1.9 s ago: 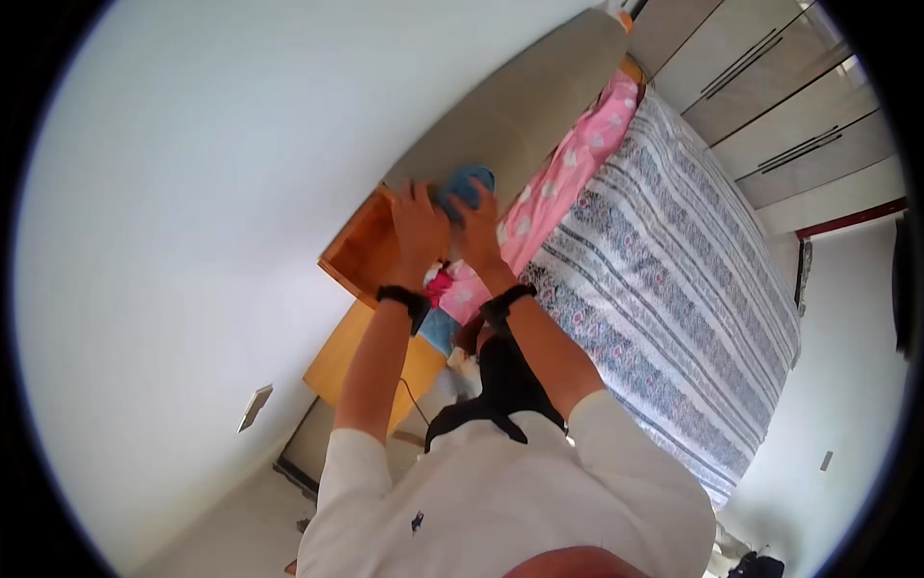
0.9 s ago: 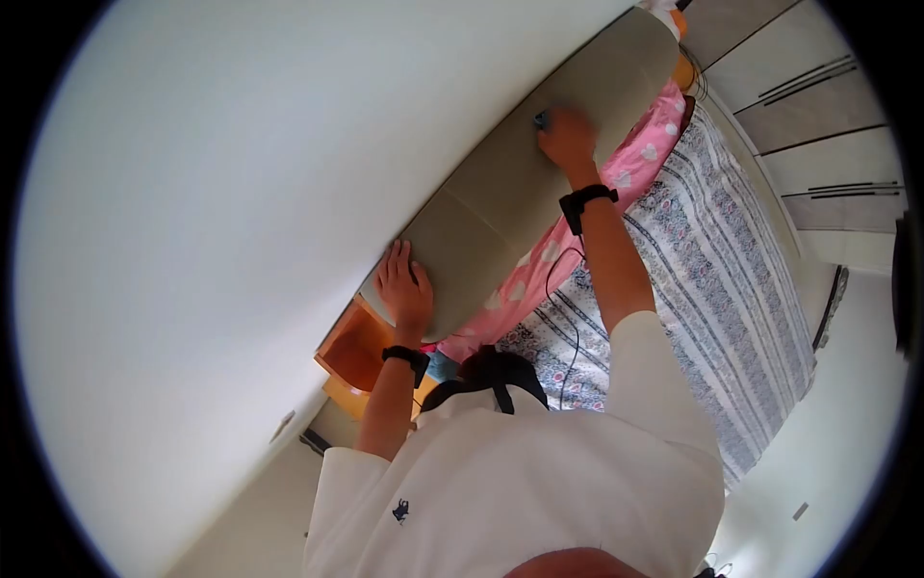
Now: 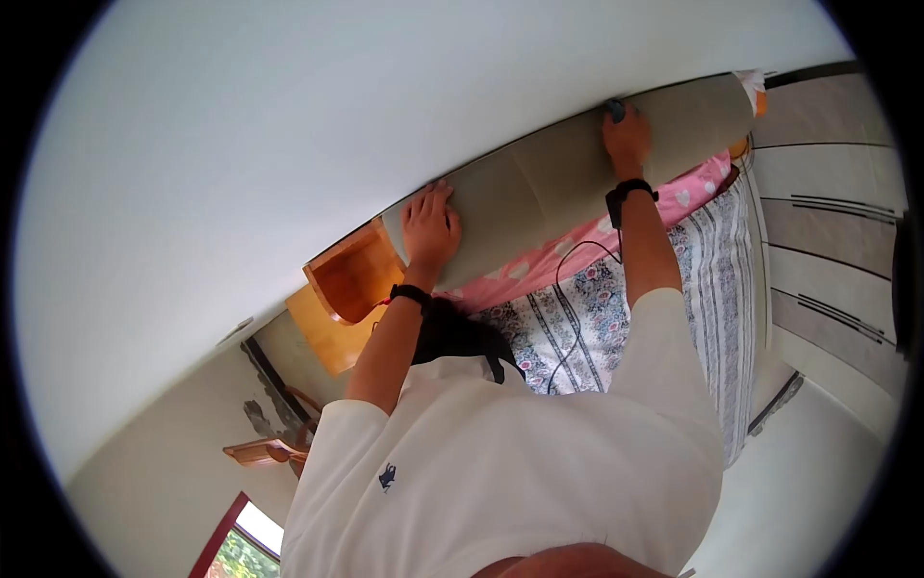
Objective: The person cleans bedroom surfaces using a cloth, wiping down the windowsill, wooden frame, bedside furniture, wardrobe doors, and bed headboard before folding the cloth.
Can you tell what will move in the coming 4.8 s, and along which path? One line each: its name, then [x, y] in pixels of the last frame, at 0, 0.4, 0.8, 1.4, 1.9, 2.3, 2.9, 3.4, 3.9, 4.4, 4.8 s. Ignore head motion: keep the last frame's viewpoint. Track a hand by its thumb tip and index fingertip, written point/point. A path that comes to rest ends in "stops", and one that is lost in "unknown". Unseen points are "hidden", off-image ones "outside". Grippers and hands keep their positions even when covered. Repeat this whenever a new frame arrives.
blue cloth: [616, 111] [560, 131] [467, 220] [460, 204] [522, 166] [434, 193] [438, 195] [507, 215] [537, 183] [440, 242] [476, 206]
left hand: [445, 204]/[445, 187] [449, 206]/[449, 188] [450, 230]/[443, 198] [432, 269]/[422, 240] [428, 274]/[420, 238] [421, 279]/[417, 241] [412, 288]/[415, 242] [440, 289]/[412, 243] [433, 286]/[412, 245] [448, 281]/[422, 236] [474, 244]/[476, 203]
right hand: [608, 111]/[624, 102] [551, 137]/[567, 125] [462, 229]/[466, 203] [454, 228]/[437, 207] [510, 188]/[506, 166] [419, 222]/[416, 205] [418, 221]/[417, 196] [480, 243]/[481, 197] [516, 205]/[522, 169] [422, 259]/[428, 220] [493, 199]/[485, 174]

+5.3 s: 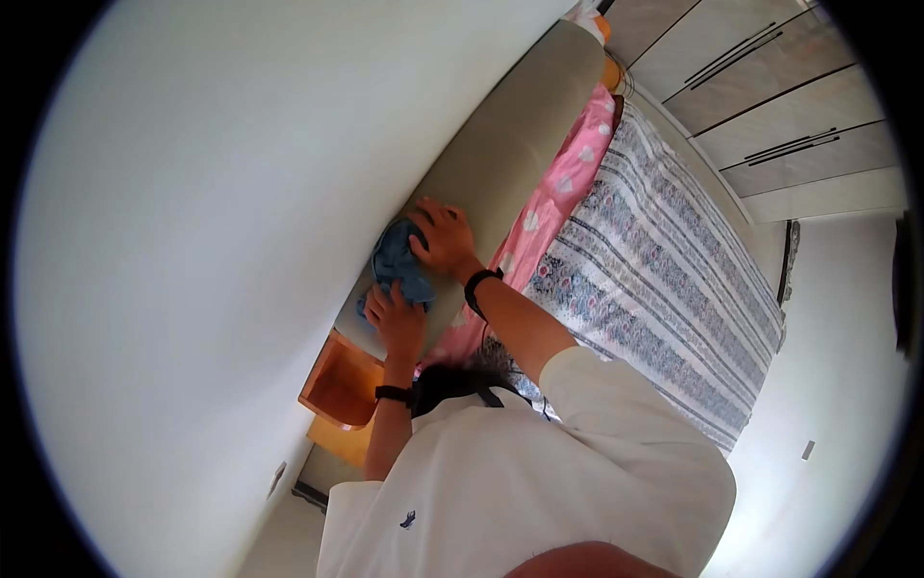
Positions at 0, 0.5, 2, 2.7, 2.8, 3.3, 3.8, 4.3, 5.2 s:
blue cloth: [399, 264] [382, 290] [380, 285] [351, 320] [356, 321] [379, 368] [311, 415] [350, 435] [342, 424]
left hand: [416, 297]/[396, 275] [386, 347]/[373, 324] [394, 298]/[372, 278] [373, 309]/[352, 297] [373, 313]/[353, 300] [390, 380]/[372, 364] [323, 420]/[304, 413] [366, 443]/[350, 433] [353, 424]/[338, 417]
right hand: [415, 234]/[413, 214] [421, 233]/[422, 208] [418, 231]/[415, 215] [418, 231]/[416, 215] [420, 232]/[418, 216] [437, 286]/[438, 268] [389, 410]/[372, 392] [372, 441]/[353, 430] [362, 440]/[351, 419]

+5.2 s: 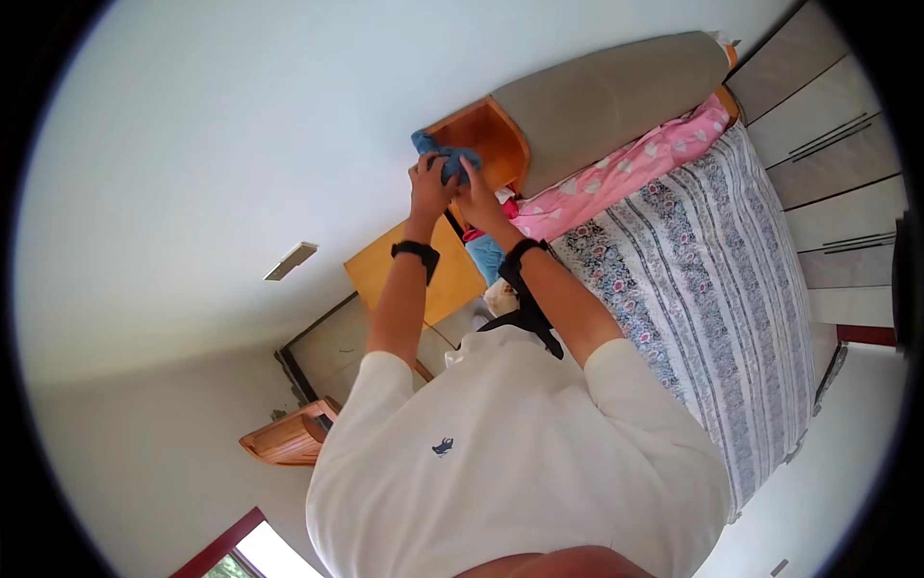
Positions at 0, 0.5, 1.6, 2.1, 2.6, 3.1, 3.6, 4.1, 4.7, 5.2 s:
blue cloth: [449, 159] [433, 155] [467, 188] [502, 233] [579, 353] [533, 388] [636, 469] [655, 478] [687, 572] outside
left hand: [455, 172]/[448, 155] [445, 173]/[435, 141] [445, 194]/[462, 194] [497, 213]/[512, 218] [588, 335]/[583, 331] [521, 382]/[507, 370] [642, 452]/[646, 443] [667, 460]/[650, 458] [704, 573]/[702, 570] outside
right hand: [456, 187]/[468, 149] [446, 173]/[446, 138] [472, 210]/[465, 192] [510, 250]/[529, 211] [586, 358]/[597, 352] [565, 408]/[568, 393] [632, 492]/[640, 486] [659, 500]/[663, 497] outside/[672, 576] outside

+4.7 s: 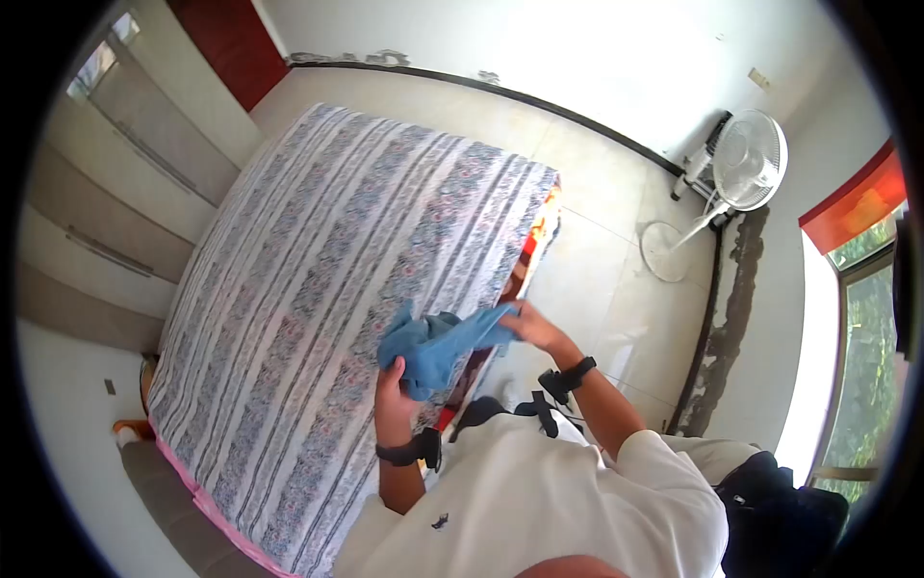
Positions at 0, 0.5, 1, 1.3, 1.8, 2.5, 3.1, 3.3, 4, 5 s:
blue cloth: [437, 344] [592, 166] [627, 91] [628, 63] [551, 23] [412, 17] outside [311, 11] [262, 31] [188, 50]
left hand: [393, 349]/[406, 330] [557, 179]/[546, 169] [617, 120]/[615, 113] [618, 68]/[615, 60] [527, 24]/[535, 26] [409, 23]/[400, 30] [348, 6]/[342, 2] [303, 14]/[297, 17] [258, 34]/[254, 42] [191, 56]/[187, 49]
right hand: [497, 314]/[490, 310] [668, 145]/[648, 144] [664, 78]/[661, 75] [647, 56]/[636, 45] [578, 11]/[578, 18] outside/[434, 5] outside [332, 3]/[324, 7] [266, 32]/[260, 34] [191, 55]/[186, 48]

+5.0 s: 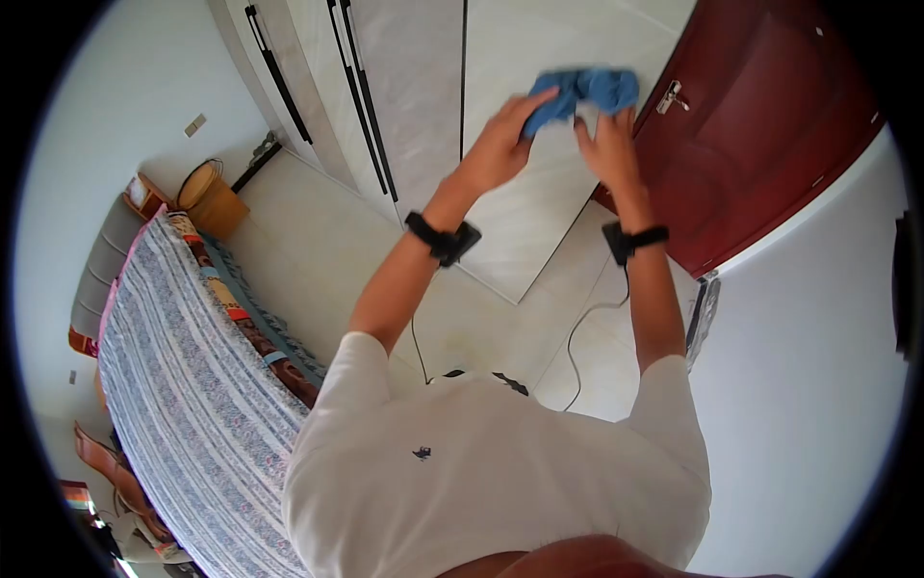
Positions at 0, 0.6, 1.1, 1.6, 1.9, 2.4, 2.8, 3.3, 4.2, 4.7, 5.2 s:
blue cloth: [582, 92] [540, 6] [478, 74] [462, 57] [448, 60] [413, 133] [362, 49] [368, 70] [347, 4] [358, 52] [363, 83]
left hand: [534, 135]/[563, 94] [536, 61]/[537, 16] [483, 112]/[479, 94] [468, 81]/[463, 59] [447, 84]/[449, 72] [415, 165]/[411, 151] [341, 60]/[331, 55] [356, 68]/[353, 62] [332, 24]/[344, 31] [335, 74]/[346, 52] [348, 100]/[355, 86]
right hand: [577, 117]/[599, 77] [546, 45]/[553, 26] [484, 108]/[486, 90] [466, 87]/[473, 63] [447, 76]/[455, 60] [404, 125]/[409, 109] [378, 74]/[389, 57] [375, 89]/[387, 70] [339, 16]/outside [355, 63]/[368, 46] [358, 93]/[371, 77]

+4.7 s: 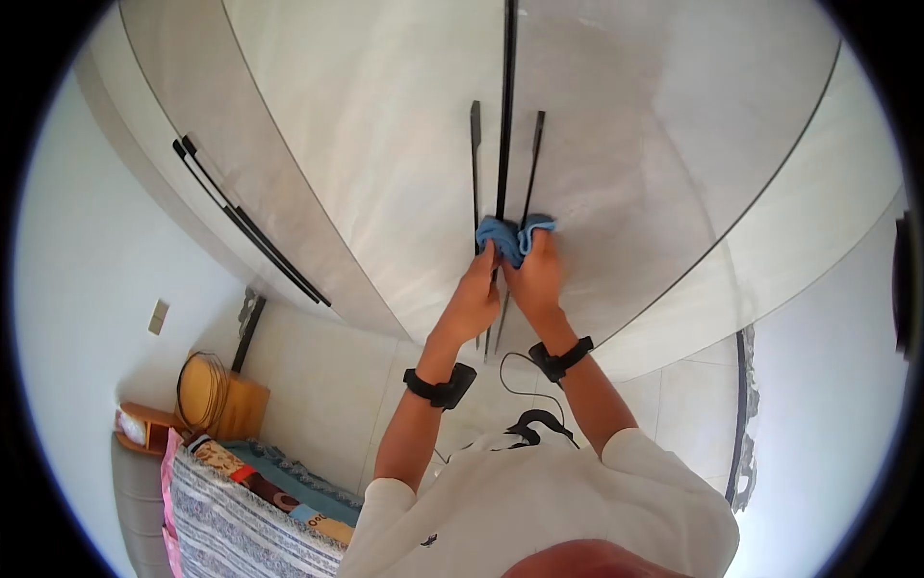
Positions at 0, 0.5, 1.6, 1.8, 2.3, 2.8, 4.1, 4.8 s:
blue cloth: [513, 237] [507, 275] [468, 169] [474, 228] [321, 265] [227, 365] [134, 389] [130, 413]
left hand: [488, 286]/[488, 238] [499, 310]/[490, 280] [441, 199]/[437, 150] [461, 255]/[448, 219] [304, 291]/[298, 291] [222, 375]/[225, 376] [160, 415]/[156, 408] [133, 421]/[138, 423]
right hand: [507, 255]/[530, 224] [506, 292]/[518, 263] [453, 239]/[483, 191] [457, 269]/[475, 227] [327, 282]/[330, 250] [238, 356]/[233, 347] [114, 388]/[114, 384] [124, 409]/[127, 413]

